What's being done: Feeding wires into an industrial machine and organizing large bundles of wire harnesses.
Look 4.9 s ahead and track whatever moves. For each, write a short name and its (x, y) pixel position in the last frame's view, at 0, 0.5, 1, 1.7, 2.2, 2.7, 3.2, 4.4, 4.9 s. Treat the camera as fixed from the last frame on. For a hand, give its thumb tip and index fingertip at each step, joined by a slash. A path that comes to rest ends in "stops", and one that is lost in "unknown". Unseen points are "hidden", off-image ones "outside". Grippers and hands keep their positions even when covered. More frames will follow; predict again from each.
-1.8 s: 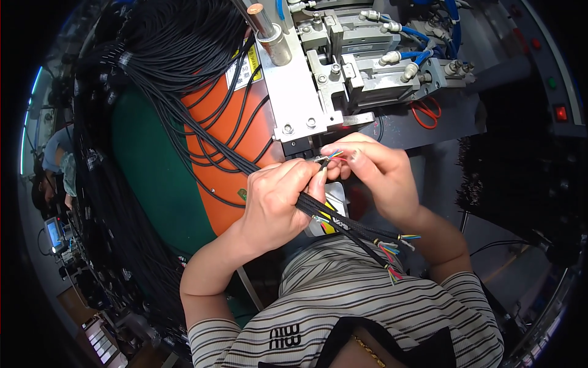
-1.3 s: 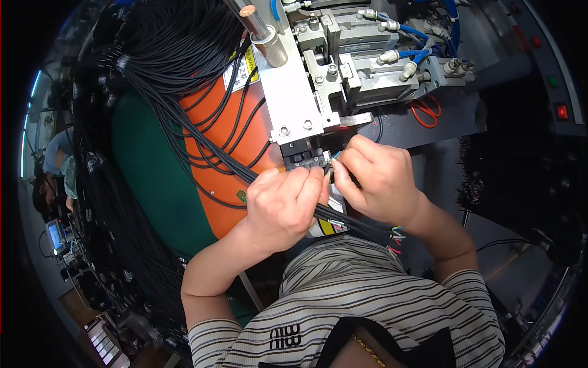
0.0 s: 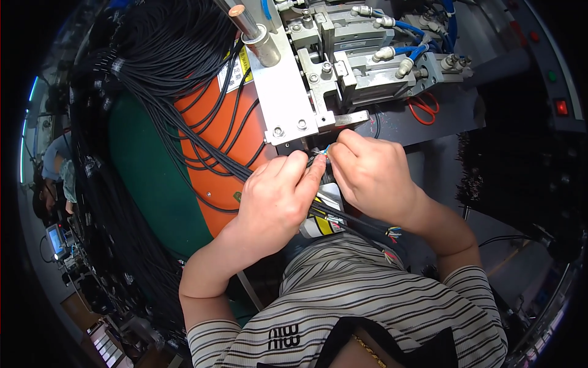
handful of black cables with colored wire ends: (322, 210) (309, 203) (279, 211) (312, 213) (309, 210) (307, 205) (322, 209) (324, 209) (287, 209)
left hand: (305, 190)/(321, 158) (283, 186)/(305, 160) (276, 191)/(272, 172) (306, 185)/(311, 169) (315, 177)/(311, 173) (318, 176)/(317, 171) (299, 190)/(316, 161) (312, 184)/(320, 157) (275, 186)/(291, 166)
right hand: (334, 158)/(339, 155) (332, 149)/(334, 145) (337, 182)/(324, 168) (342, 155)/(331, 153) (333, 170)/(319, 144) (334, 160)/(317, 154) (340, 159)/(345, 157) (332, 155)/(335, 146) (332, 154)/(333, 153)

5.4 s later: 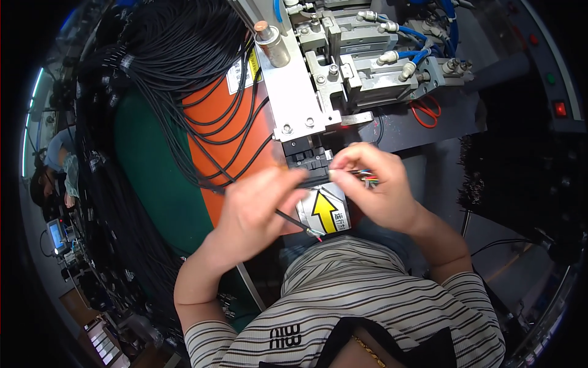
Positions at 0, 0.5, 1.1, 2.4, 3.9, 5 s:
handful of black cables with colored wire ends: (312, 181) (309, 174) (315, 174) (304, 164) (330, 190) (315, 194)
left hand: (302, 191)/(299, 176) (314, 178)/(309, 169) (319, 177)/(321, 163) (312, 178)/(315, 197) (312, 191)/(329, 153) (321, 185)/(323, 170)
right hand: (334, 180)/(331, 160) (344, 162)/(329, 144) (337, 166)/(328, 162) (334, 163)/(327, 157) (341, 162)/(345, 157) (337, 174)/(321, 165)

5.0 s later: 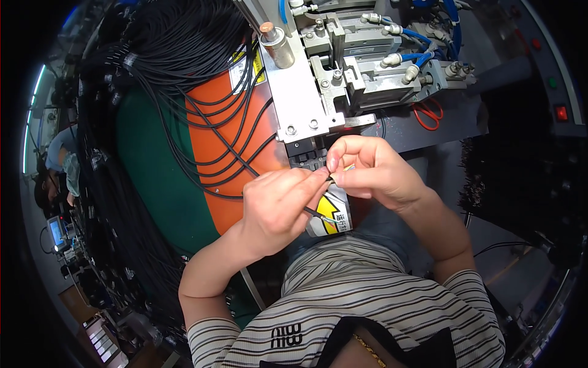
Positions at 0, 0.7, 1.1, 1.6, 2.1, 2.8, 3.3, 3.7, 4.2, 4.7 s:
handful of black cables with colored wire ends: (318, 195) (314, 177) (324, 184) (318, 183) (317, 179) (318, 181) (280, 203) (313, 178) (332, 172) (325, 164)
left hand: (323, 185)/(325, 171) (327, 177)/(322, 181) (326, 180)/(325, 182) (308, 183)/(325, 158) (309, 191)/(328, 163) (314, 185)/(327, 157) (274, 174)/(286, 157) (309, 191)/(315, 172) (321, 179)/(327, 168) (326, 176)/(322, 175)
right hand: (339, 175)/(324, 166) (343, 161)/(324, 154) (340, 166)/(339, 159) (344, 160)/(346, 157) (342, 163)/(345, 160) (341, 157)/(344, 154) (346, 151)/(346, 146) (334, 175)/(327, 160) (340, 172)/(327, 154) (343, 163)/(326, 155)

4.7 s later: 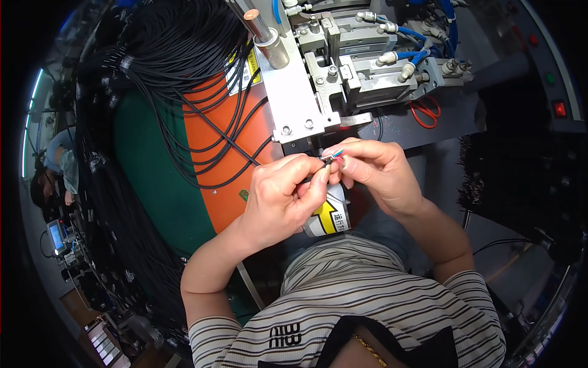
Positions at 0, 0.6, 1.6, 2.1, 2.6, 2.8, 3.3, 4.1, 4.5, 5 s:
handful of black cables with colored wire ends: (323, 163) (323, 165) (324, 156) (324, 154) (323, 153) (300, 157) hidden hidden hidden hidden
coiled black cable bundle with metal connectors: (179, 41) (179, 41) (179, 41) (179, 41) (179, 41) (179, 41) (178, 30) (194, 25) (204, 21) (147, 18)
left hand: (324, 175)/(321, 174) (317, 180)/(318, 189) (308, 183)/(320, 154) (312, 190)/(330, 156) (305, 178)/(317, 154) (280, 182)/(288, 165) (228, 30)/(233, 15) outside outside outside
right hand: (341, 161)/(324, 153) (337, 165)/(325, 159) (338, 158)/(346, 159) (341, 158)/(343, 155) (338, 148)/(341, 145) (338, 153)/(340, 151) (277, 213)/(278, 203) (288, 213)/(285, 204) (292, 212)/(289, 203) (298, 209)/(294, 201)

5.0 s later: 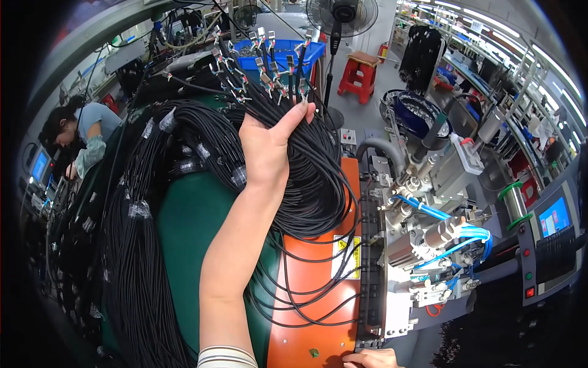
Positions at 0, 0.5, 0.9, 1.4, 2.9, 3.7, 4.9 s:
left hand: (303, 105)/(292, 92) (305, 111)/(285, 93) (301, 110)/(282, 95) (300, 109)/(283, 96) (296, 113)/(276, 100) unknown

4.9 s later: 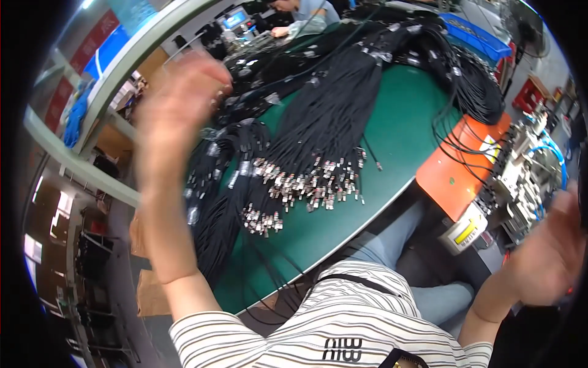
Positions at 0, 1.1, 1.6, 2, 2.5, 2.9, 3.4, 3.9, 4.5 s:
long taped black cable bundle: (225, 175) (248, 187) (280, 169) (281, 144) stops
long taped black cable bundle: hidden (196, 191) (176, 195) (177, 114) (439, 115) (431, 81) (447, 78) (447, 92) (447, 103)
left hand: (211, 89)/(209, 67) (204, 161)/(185, 151) (184, 177)/(184, 181) (224, 66)/(212, 51) (386, 128)/(368, 102) (353, 58)/(350, 47) (431, 55)/(415, 56) (456, 64)/(441, 59) (440, 74)/(429, 62)

